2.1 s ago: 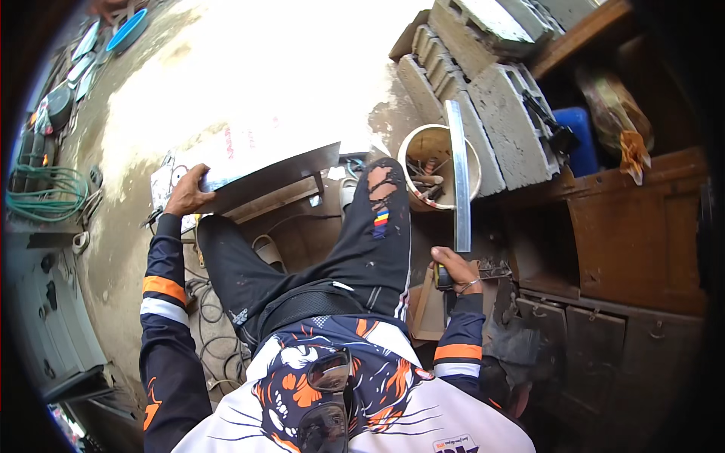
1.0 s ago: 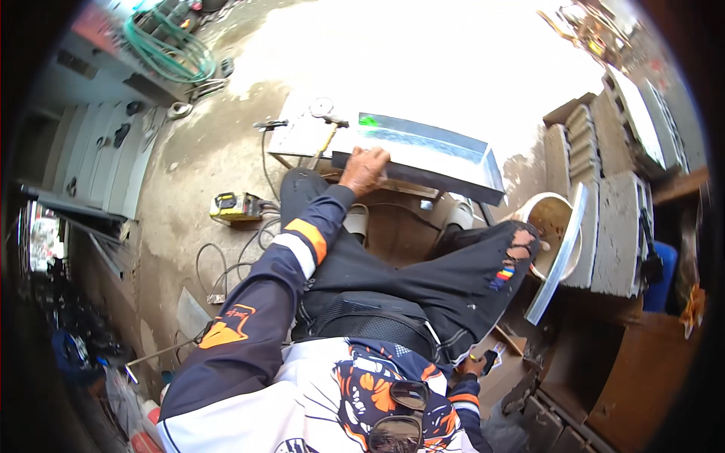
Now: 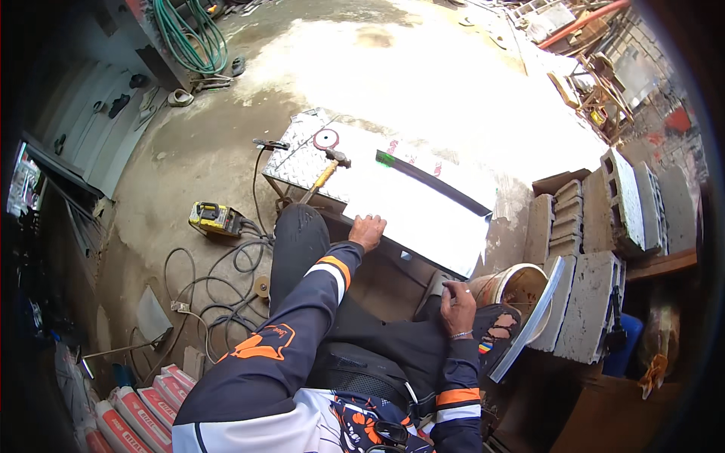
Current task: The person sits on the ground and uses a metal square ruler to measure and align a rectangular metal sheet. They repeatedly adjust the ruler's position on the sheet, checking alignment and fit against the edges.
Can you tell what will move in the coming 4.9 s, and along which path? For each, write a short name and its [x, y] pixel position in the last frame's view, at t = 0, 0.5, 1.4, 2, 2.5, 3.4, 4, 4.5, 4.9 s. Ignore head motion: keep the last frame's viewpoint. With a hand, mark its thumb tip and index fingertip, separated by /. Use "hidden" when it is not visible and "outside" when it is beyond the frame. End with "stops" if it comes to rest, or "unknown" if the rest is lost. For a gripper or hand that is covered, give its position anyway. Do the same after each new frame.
folded rectangular metal sheet: [425, 213] [421, 201] [389, 192] [389, 192] [389, 192] [389, 192] [389, 192] [389, 192] [422, 210]
small metal try square: hidden hidden [341, 122] [346, 150] [367, 123] [443, 224] [412, 264] [398, 255] [365, 218]
left hand: [376, 231]/[380, 227] [398, 223]/[395, 203] [356, 148]/[357, 140] [355, 148]/[354, 142] [356, 148]/[357, 140] [410, 254]/[425, 202] [397, 297]/[407, 262] [394, 280]/[399, 241] [368, 237]/[358, 211]
right hand: [447, 290]/[447, 284] [419, 209]/[423, 202] [378, 121]/[375, 123] [346, 149]/[357, 143] [367, 123]/[380, 119] [439, 222]/[440, 226] [401, 265]/[405, 262] [400, 260]/[408, 257] [429, 268]/[440, 251]

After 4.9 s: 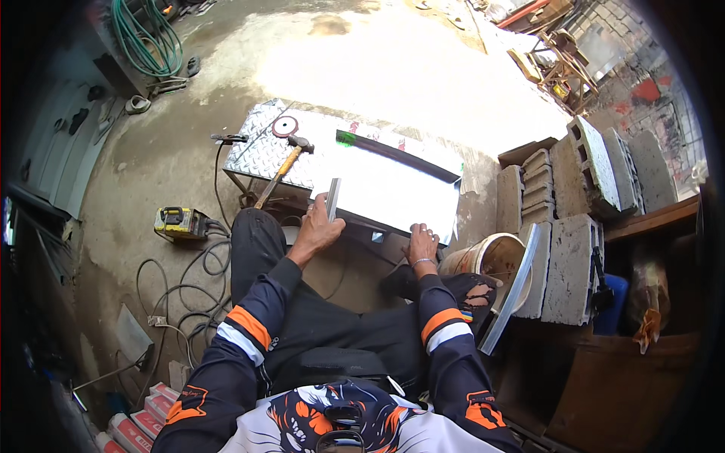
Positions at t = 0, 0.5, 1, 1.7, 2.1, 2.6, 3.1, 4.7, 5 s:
folded rectangular metal sheet: [391, 189] [388, 182] [389, 179] [379, 175] [370, 168] [396, 173] [381, 167] [388, 168] [387, 169]
small metal try square: [333, 200] [309, 181] [323, 152] [314, 148] [304, 115] [363, 188] [288, 206] [373, 171] [377, 172]
left hand: [338, 220]/[324, 195] [334, 203]/[310, 176] [334, 185]/[329, 155] [328, 182]/[335, 152] [326, 119]/[315, 101] [355, 184]/[383, 172] [279, 200]/[258, 185] [359, 184]/[379, 166] [365, 188]/[381, 169]
right hand: [404, 247]/[414, 229] [411, 232]/[414, 219] [449, 221]/[456, 208] [440, 199]/[444, 176] [430, 200]/[443, 171] [439, 204]/[456, 176] [429, 198]/[446, 172] stops

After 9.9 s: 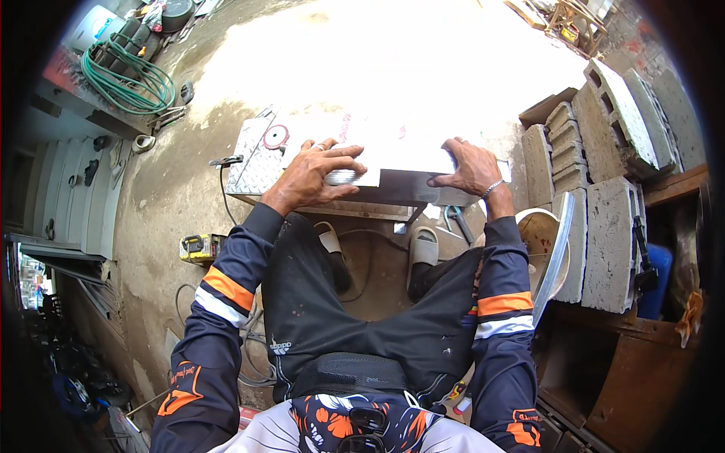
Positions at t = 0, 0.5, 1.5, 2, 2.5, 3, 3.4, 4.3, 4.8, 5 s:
left hand: [353, 190]/[358, 171] [353, 192]/[358, 171] [354, 191]/[360, 169] [353, 191]/[360, 168] [356, 190]/[368, 168] stops
right hand: [429, 183]/[447, 150] [430, 182]/[447, 150] [431, 182]/[448, 150] [432, 182]/[449, 149] [430, 185]/[450, 151] [461, 139]/[465, 127] [427, 162]/[424, 149] [405, 134]/[405, 144] [401, 134]/[401, 138] [396, 134]/[398, 137]

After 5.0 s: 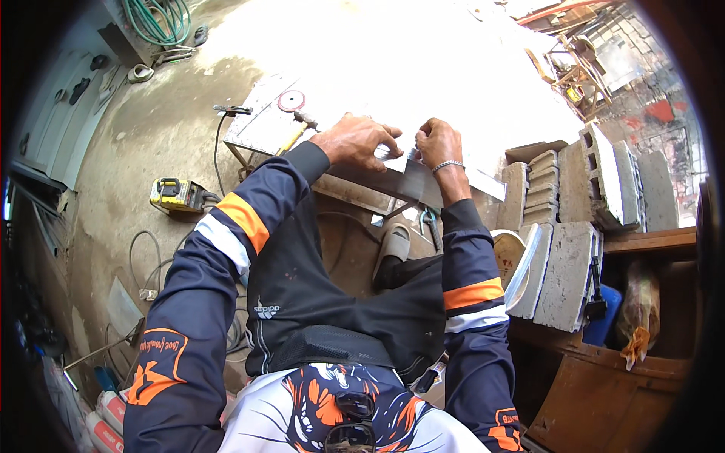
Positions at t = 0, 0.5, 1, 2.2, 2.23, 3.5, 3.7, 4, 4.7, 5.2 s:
folded rectangular metal sheet: [406, 159] [404, 161] [401, 162] [400, 167] [403, 167] [388, 192] [373, 189] [396, 196] [401, 151] [415, 71]
small metal try square: [395, 160] [397, 159] [394, 158] [397, 159] [398, 159] [360, 148] [442, 173] [483, 192] [486, 128] [321, 122]
left hand: [379, 169]/[395, 155] [380, 168]/[397, 155] [378, 167]/[395, 154] [383, 169]/[397, 154] [383, 169]/[397, 154] [354, 176]/[358, 139] [423, 202]/[439, 166] [471, 214]/[484, 181] [491, 153]/[492, 125] [288, 66]/[310, 48]
right hand: [421, 132]/[421, 135] [417, 136]/[417, 137] [418, 171]/[417, 179] [415, 157]/[415, 160] [414, 164]/[415, 168] [438, 230]/[447, 199] [433, 232]/[448, 200] [458, 233]/[492, 210] [483, 274]/[499, 266] [466, 116]/[495, 78]

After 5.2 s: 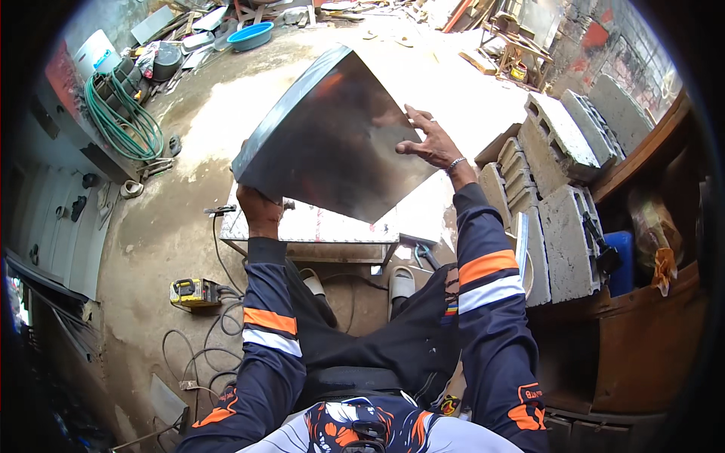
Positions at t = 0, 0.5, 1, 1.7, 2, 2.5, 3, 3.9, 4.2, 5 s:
folded rectangular metal sheet: [338, 136] [333, 186] [349, 198] [355, 211] [351, 224] [343, 229] [351, 223] [351, 217] stops
small metal try square: [283, 204] [271, 192] [259, 180] [330, 178] [326, 188] [357, 224] [362, 218] [369, 214] stops
left hand: [244, 168]/[255, 148] [264, 216]/[270, 207] [272, 202]/[259, 179] [322, 205]/[336, 173] [319, 220]/[334, 185] [346, 248]/[363, 223] [349, 252]/[366, 222] [356, 252]/[370, 225] stops
right hand: [393, 154]/[410, 106] [366, 176]/[375, 151] [357, 210]/[360, 183] [405, 226]/[422, 180] [410, 245]/[421, 203] [410, 247]/[421, 209] [412, 240]/[419, 207] stops

